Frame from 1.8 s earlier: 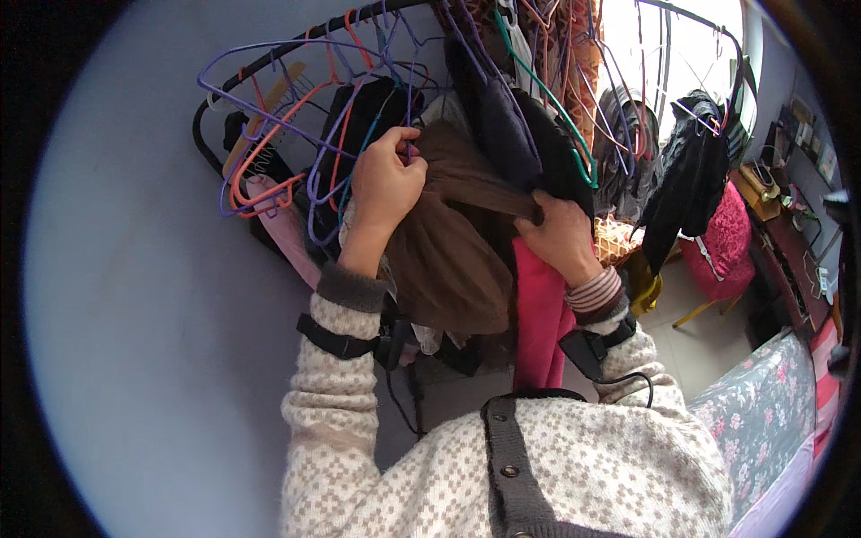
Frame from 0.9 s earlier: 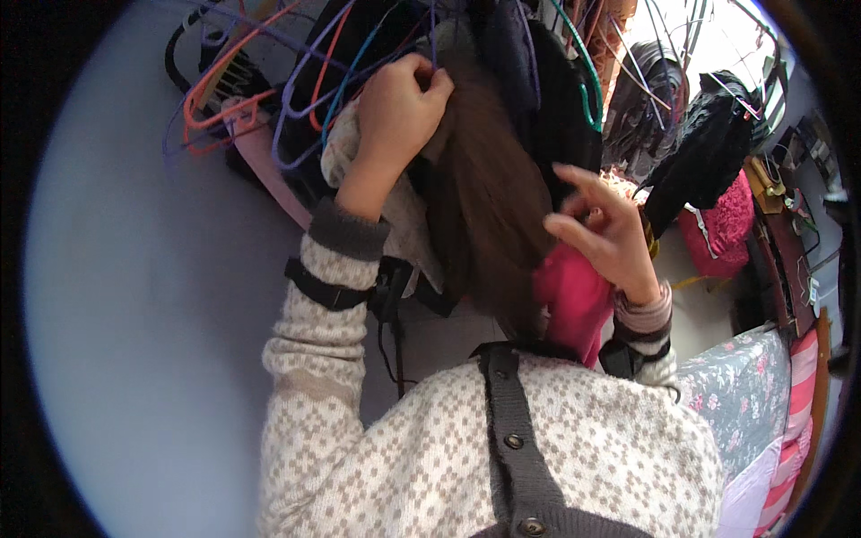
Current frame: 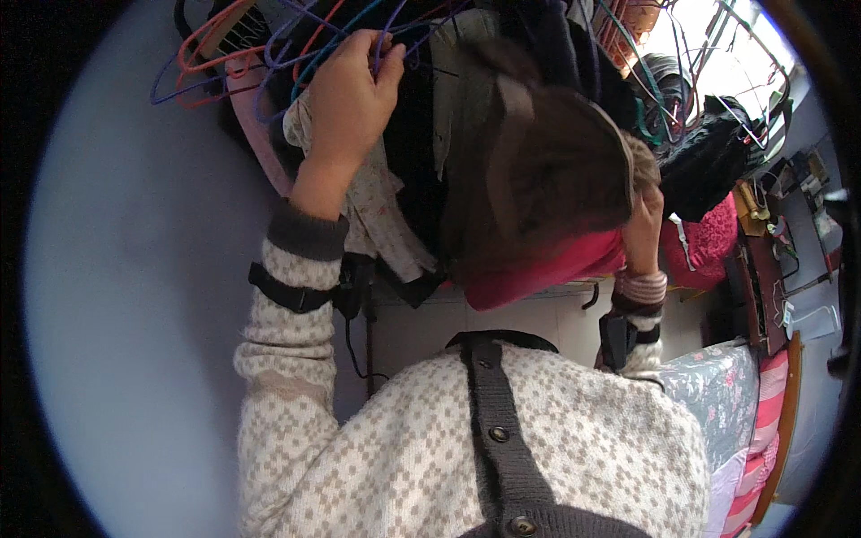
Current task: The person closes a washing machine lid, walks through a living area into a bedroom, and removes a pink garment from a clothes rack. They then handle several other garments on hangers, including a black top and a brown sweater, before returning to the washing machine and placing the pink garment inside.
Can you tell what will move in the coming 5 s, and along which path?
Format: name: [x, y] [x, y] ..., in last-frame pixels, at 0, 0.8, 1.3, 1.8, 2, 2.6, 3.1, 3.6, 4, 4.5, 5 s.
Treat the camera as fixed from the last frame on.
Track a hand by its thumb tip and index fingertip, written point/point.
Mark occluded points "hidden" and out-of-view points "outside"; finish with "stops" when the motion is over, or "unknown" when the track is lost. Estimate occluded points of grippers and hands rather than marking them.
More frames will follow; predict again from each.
bright pink garment: [558, 266] [587, 309] [576, 310] [607, 312] [609, 323] [634, 329] [605, 403] [611, 418] [614, 420] [611, 399] [610, 343]
brown pleated skirt: [538, 175] [479, 222] [495, 283] [517, 279] [530, 273] [573, 273] [562, 314] [558, 340] [561, 342] [564, 323] [564, 288]
left hand: [405, 51]/[388, 42] [443, 137]/[455, 142] [518, 268]/[524, 239] [444, 227]/[441, 214] [491, 207]/[493, 208] [532, 206]/[527, 206] [487, 266]/[494, 262] [493, 291]/[501, 288] [491, 293]/[510, 295] [509, 284]/[513, 276] [547, 236]/[551, 254]
right hand: [632, 173]/[616, 164] [604, 250]/[595, 234] [569, 245]/[552, 231] [624, 263]/[623, 254] [636, 273]/[636, 252] [668, 291]/[673, 282] [598, 385]/[603, 389] [601, 406]/[608, 412] [603, 405]/[610, 409] [611, 380]/[614, 389] [634, 310]/[630, 327]

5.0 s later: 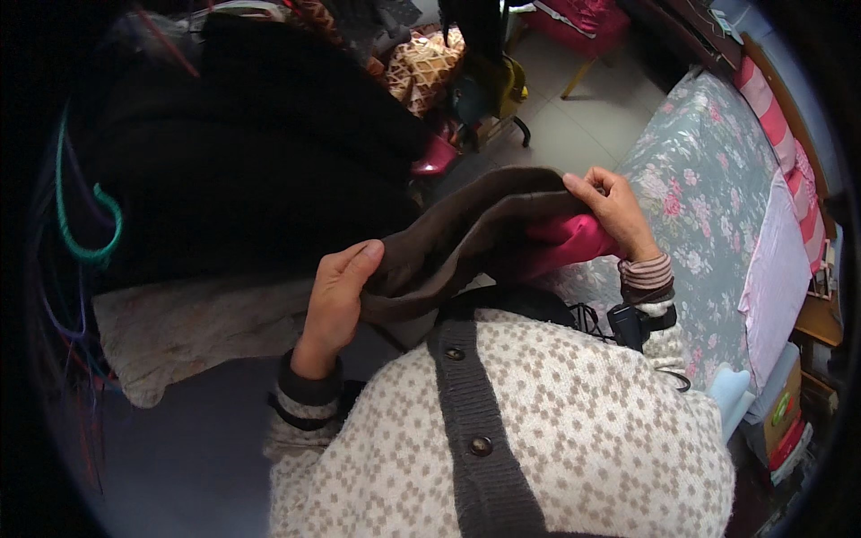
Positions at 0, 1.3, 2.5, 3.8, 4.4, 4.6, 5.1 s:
bright pink garment: [572, 239] [704, 299] [493, 226] [439, 391] [343, 432] [321, 439] [236, 291]
brown pleated skirt: [464, 242] outside [309, 342] [310, 285] [226, 417] [255, 358] hidden
right hand: [570, 180]/[581, 197] [668, 418]/[641, 352] [458, 134]/[464, 124] [336, 280]/[341, 278] [310, 424]/[224, 324] [238, 387]/[162, 256] unknown

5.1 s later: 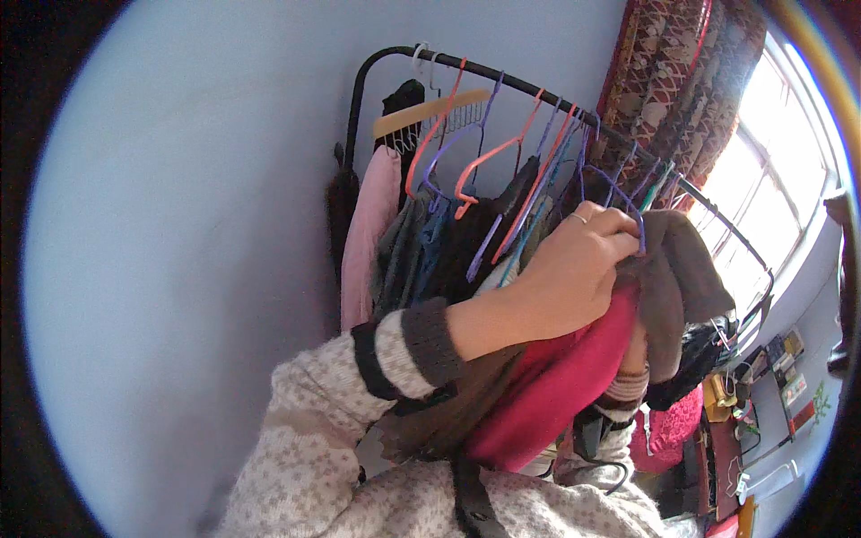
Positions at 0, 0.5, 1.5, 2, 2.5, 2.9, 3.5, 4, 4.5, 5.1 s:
bright pink garment: [558, 383] [549, 392] [508, 416] [525, 408] [485, 449] [502, 431] [470, 412] [509, 425] [473, 429] [473, 402]
brown pleated skirt: [666, 282] [567, 303] [549, 312] [543, 323] [527, 334] [527, 327] [482, 306] [505, 327] hidden hidden
purple plastic hanger: [619, 195] [609, 224] [558, 224] [558, 224] [558, 224] [558, 224] [558, 224] [558, 224] hidden hidden
blue jeans: [430, 242] [430, 242] [430, 242] [430, 242] [430, 242] [430, 242] [430, 242] [430, 242] [430, 242] [440, 266]
black trousers: [478, 235] [478, 235] [478, 235] [478, 235] [478, 235] [478, 235] [478, 235] [478, 235] [486, 280] [507, 278]
left hand: [602, 267]/[636, 254] [609, 252]/[595, 217] [523, 334]/[518, 302] [501, 386]/[506, 371] [484, 350]/[484, 332] [515, 350]/[507, 315] [451, 316]/[438, 283] [473, 343]/[467, 335] [500, 388]/[510, 366] [434, 303]/[413, 285]
right hand: [628, 280]/[632, 256] [588, 283]/[577, 267] [565, 352]/[562, 330] [565, 336]/[579, 322] [491, 415]/[498, 407] [542, 384]/[548, 380] [512, 348]/[526, 319] [544, 377]/[538, 379] [472, 379]/[478, 333] [510, 338]/[533, 308]

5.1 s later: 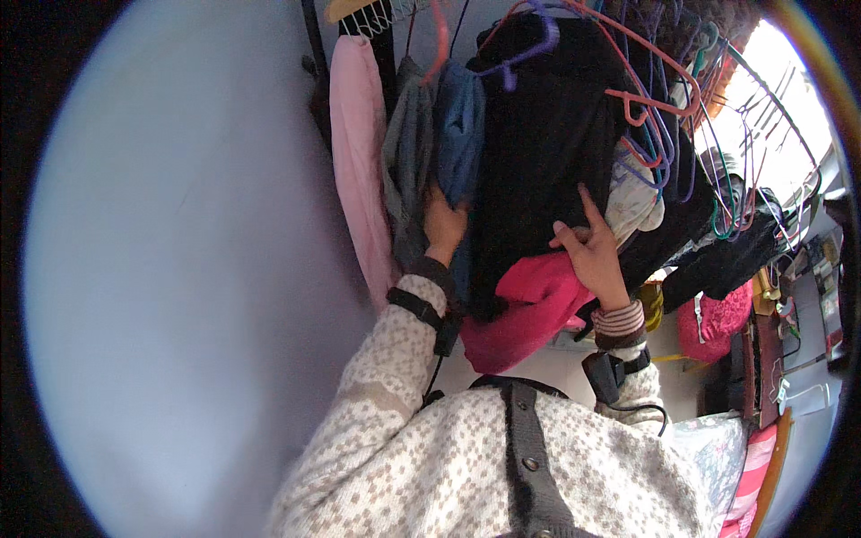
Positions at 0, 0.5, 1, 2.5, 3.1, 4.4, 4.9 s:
bright pink garment: [527, 309] [547, 312] [559, 312] [563, 303] [517, 331] [554, 326] [560, 331]
blue jeans: [459, 155] [399, 203] [450, 152] stops
black trousers: [545, 155] [541, 186] [557, 170] [424, 199] [544, 214] [487, 232] [492, 183]
left hand: [462, 197]/[434, 183] [338, 205]/[335, 204] [512, 224]/[503, 172] [327, 71]/[358, 63] [534, 161]/[543, 163] [346, 197]/[353, 201] [405, 269]/[406, 262]
right hand: [559, 227]/[580, 188] [566, 228]/[580, 188] [575, 228]/[574, 201] [578, 214]/[583, 210] [517, 276]/[512, 251] [579, 251]/[562, 246] [582, 277]/[571, 266]

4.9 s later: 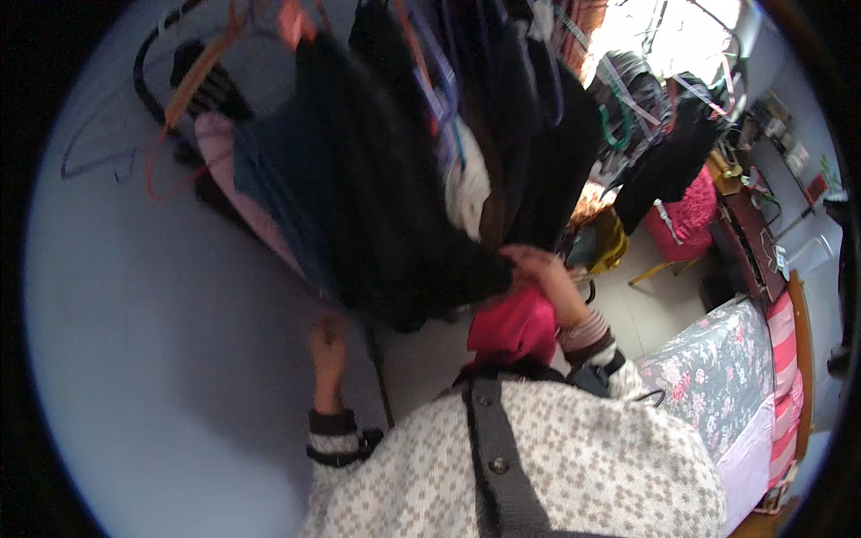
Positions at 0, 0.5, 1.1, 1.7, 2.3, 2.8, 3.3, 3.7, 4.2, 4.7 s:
bright pink garment: [514, 327] [518, 343] [559, 337] [580, 331] [583, 328] [593, 328] [586, 336] [584, 333] [541, 310] [560, 376]
black trousers: [383, 195] [386, 169] stops
dark navy top: [518, 121] [518, 121] [518, 121] [480, 159] [372, 222] [403, 180] [457, 187] [482, 161] stops
left hand: [337, 321]/[337, 311] [509, 349]/[521, 323] [563, 329]/[576, 321] [482, 194]/[462, 198] [288, 155]/[282, 155] [348, 177]/[346, 180] [471, 291]/[464, 278] [556, 362]/[574, 340] [501, 263]/[508, 261] [539, 347]/[571, 333]
right hand: [516, 260]/[502, 250] [526, 287]/[517, 291] [543, 355]/[549, 320] [574, 354]/[585, 333] [580, 343]/[587, 331] [586, 348]/[595, 334] [575, 360]/[589, 340] [578, 356]/[591, 337] [584, 352]/[587, 347] [573, 413]/[572, 406]

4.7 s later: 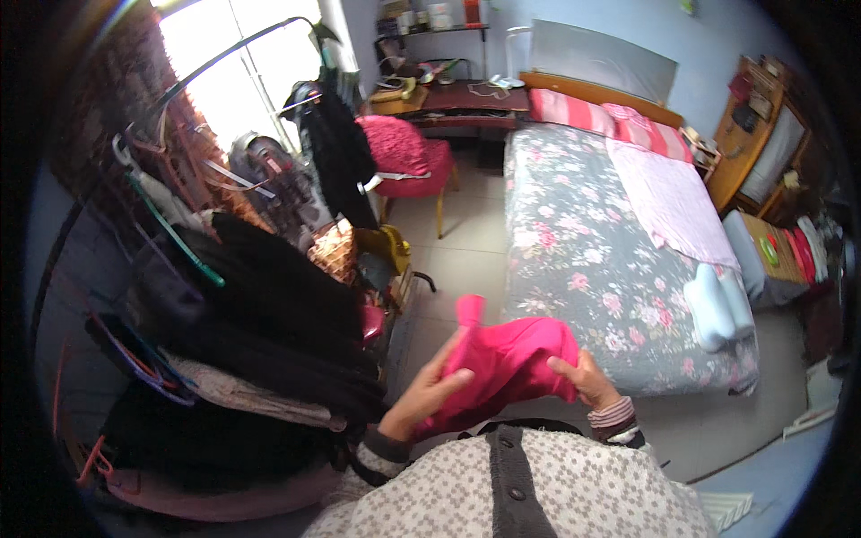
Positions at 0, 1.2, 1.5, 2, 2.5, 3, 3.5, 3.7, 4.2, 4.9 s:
bright pink garment: [504, 363] [771, 418] [788, 396] [800, 424] [810, 383] [820, 368] [825, 348] [825, 332] [835, 325] [838, 331]
left hand: [466, 379]/[464, 338] [662, 362]/[662, 361] [699, 386]/[705, 373] [754, 380]/[752, 383] [782, 330]/[779, 333] [808, 321]/[803, 329] [825, 306]/[824, 314] [821, 291]/[822, 297] [835, 308]/[835, 314] [842, 318]/[842, 321]
right hand: [550, 361]/[540, 357] [801, 435]/[797, 420] [804, 405]/[799, 391] unknown

